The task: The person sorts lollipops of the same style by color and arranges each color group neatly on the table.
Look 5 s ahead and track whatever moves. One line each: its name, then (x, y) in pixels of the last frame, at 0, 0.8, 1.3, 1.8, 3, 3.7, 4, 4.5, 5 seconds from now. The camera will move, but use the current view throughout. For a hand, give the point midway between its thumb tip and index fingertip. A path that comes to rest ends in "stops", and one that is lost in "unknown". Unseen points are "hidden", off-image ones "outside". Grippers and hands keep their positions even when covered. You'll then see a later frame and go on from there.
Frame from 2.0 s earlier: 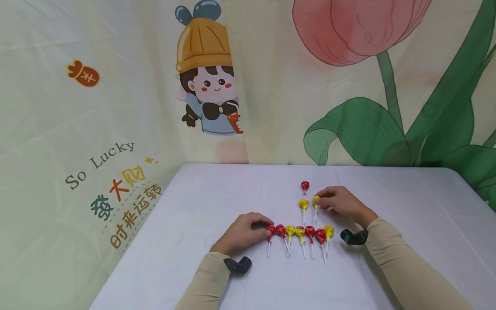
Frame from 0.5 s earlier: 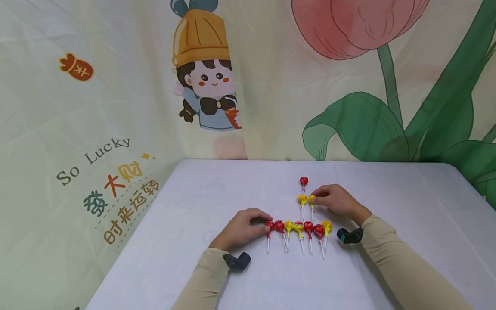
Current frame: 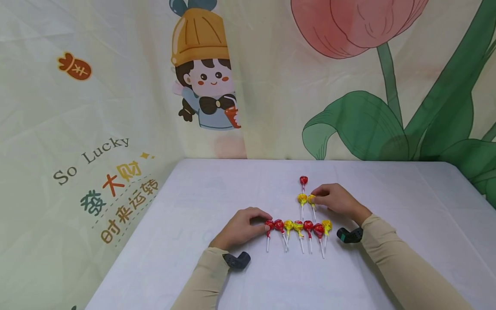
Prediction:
red lollipop: (269, 227) (268, 227) (268, 226) (267, 223) (266, 217) (275, 196) (281, 192) (285, 187) (288, 185)
left hand: (257, 222) (257, 222) (256, 221) (255, 217) (253, 211) (263, 191) (269, 186) (273, 183) (276, 180)
right hand: (296, 197) (303, 196) (307, 198) (312, 207) (313, 221) stops

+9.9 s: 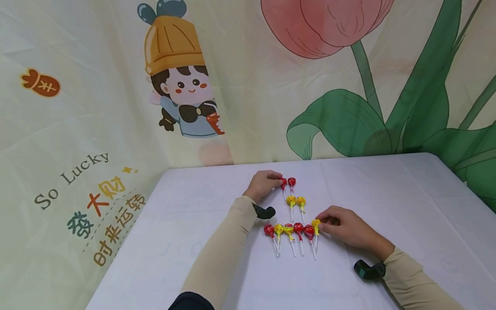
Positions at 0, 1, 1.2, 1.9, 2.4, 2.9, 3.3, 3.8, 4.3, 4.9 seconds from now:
yellow lollipop: (316, 225) (316, 225) (316, 225) (316, 225) (316, 225) (317, 224) (318, 223) (320, 220) (321, 218) (322, 215)
left hand: (269, 179) (262, 183) (261, 188) (260, 206) (257, 215) (255, 219) (255, 221) (255, 224) stops
right hand: (302, 221) (302, 221) (302, 222) (301, 221) (301, 221) (303, 221) (304, 219) (304, 216) (306, 215) (307, 212)

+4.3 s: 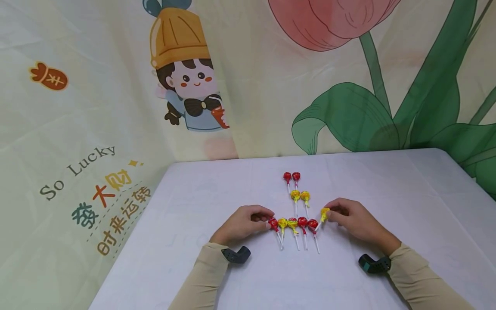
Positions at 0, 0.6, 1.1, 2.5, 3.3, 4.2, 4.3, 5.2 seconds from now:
yellow lollipop: (325, 214) (326, 210) (327, 208) (332, 203) (329, 200) (324, 191) (324, 190) (319, 183)
right hand: (310, 210) (311, 207) (311, 205) (317, 198) (314, 194) (310, 184) (310, 182) (307, 177)

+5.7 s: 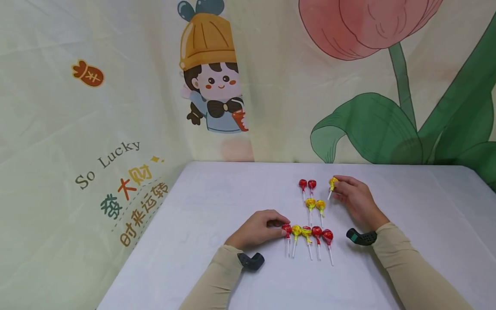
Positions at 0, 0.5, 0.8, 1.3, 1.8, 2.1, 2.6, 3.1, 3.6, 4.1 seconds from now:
yellow lollipop: (332, 183) (330, 180) (329, 180) (328, 179) (324, 180) (322, 182) stops
right hand: (320, 179) (318, 176) (317, 175) (317, 174) (311, 177) (309, 178) (308, 179) stops

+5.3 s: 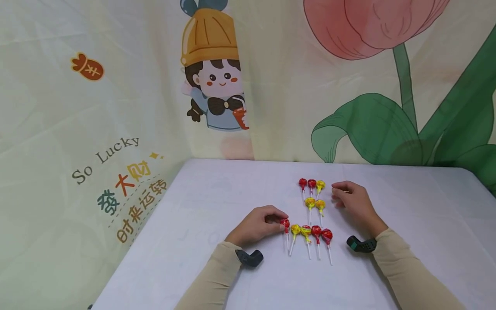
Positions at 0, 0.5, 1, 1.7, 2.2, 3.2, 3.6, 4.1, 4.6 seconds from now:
red lollipop: (285, 226) (285, 224) (285, 221) (284, 218) (284, 210) (287, 184) (289, 185) (291, 184) (294, 184)
left hand: (273, 222) (273, 219) (272, 217) (271, 214) (272, 205) (274, 180) (276, 180) (279, 179) (281, 179)
right hand: (318, 186) (317, 196) (317, 207) (313, 220) (310, 229) stops

